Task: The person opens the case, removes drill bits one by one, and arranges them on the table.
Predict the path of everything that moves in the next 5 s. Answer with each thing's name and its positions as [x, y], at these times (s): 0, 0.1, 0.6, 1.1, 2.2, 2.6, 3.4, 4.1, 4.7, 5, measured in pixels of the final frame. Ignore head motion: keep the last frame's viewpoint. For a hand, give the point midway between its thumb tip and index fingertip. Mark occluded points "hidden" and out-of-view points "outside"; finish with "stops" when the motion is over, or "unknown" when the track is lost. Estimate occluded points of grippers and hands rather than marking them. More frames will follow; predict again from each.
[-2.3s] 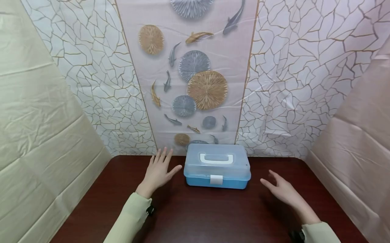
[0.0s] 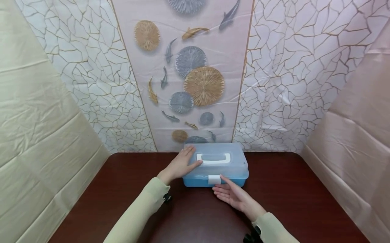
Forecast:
blue plastic toolbox with clear lid: [216, 166] [215, 168] [216, 180] stops
right hand: [222, 180] [222, 182] [222, 197] [220, 200] [220, 196] [220, 196] [220, 197] [221, 202] [218, 212] [217, 212]

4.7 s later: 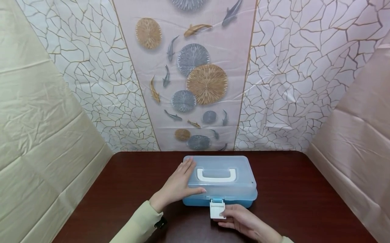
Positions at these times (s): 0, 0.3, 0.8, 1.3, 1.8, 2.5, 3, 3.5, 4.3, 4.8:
left hand: [204, 174] [204, 174] [202, 177] [200, 180] [199, 165] [197, 147] [197, 138] [191, 131] [186, 142] [190, 152]
right hand: [221, 212] [221, 212] [220, 213] [219, 217] [221, 221] [220, 226] stops

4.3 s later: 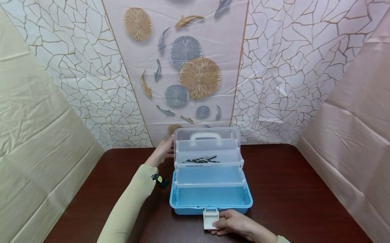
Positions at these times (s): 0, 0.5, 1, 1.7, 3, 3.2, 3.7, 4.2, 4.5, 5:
left hand: [180, 138] [184, 148] [185, 155] [178, 145] [186, 181] stops
right hand: [215, 222] [215, 222] [215, 222] [215, 222] [215, 222] [215, 222] [220, 223] [239, 223] [255, 214] [273, 178]

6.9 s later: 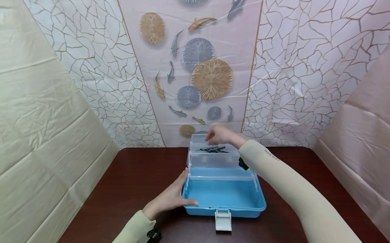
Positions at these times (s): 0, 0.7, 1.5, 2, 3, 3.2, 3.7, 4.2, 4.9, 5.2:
thick black and gold drill bit: hidden hidden [210, 149] [208, 139] [253, 125] [264, 125] [278, 135] [272, 149] [267, 168] [266, 174]
right hand: [211, 141] [211, 149] [209, 146] [205, 135] [252, 119] [262, 119] [276, 128] [273, 142] [270, 161] [269, 166]

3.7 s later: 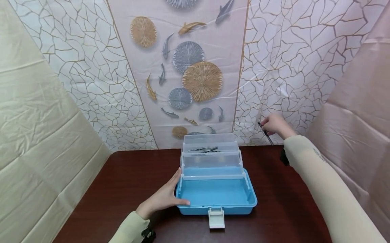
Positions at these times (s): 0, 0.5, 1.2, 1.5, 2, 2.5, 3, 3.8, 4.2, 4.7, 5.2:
thick black and gold drill bit: [266, 133] [261, 147] [257, 165] [256, 171] [256, 173] stops
right hand: [265, 127] [262, 140] [260, 159] [259, 164] [258, 167] [258, 167] [258, 168] [259, 151] [255, 139] [235, 127] [220, 127]

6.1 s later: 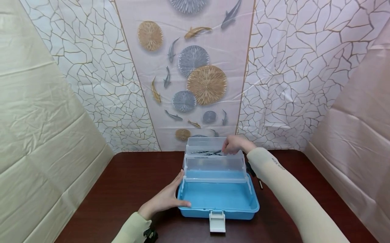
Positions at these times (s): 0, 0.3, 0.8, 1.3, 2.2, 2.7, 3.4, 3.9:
thin black drill bit: hidden hidden [215, 153] [214, 146] [227, 134] [247, 122] [276, 124] [273, 151]
right hand: [227, 152] [227, 153] [228, 154] [226, 147] [235, 130] [257, 116] [282, 116] [275, 139]

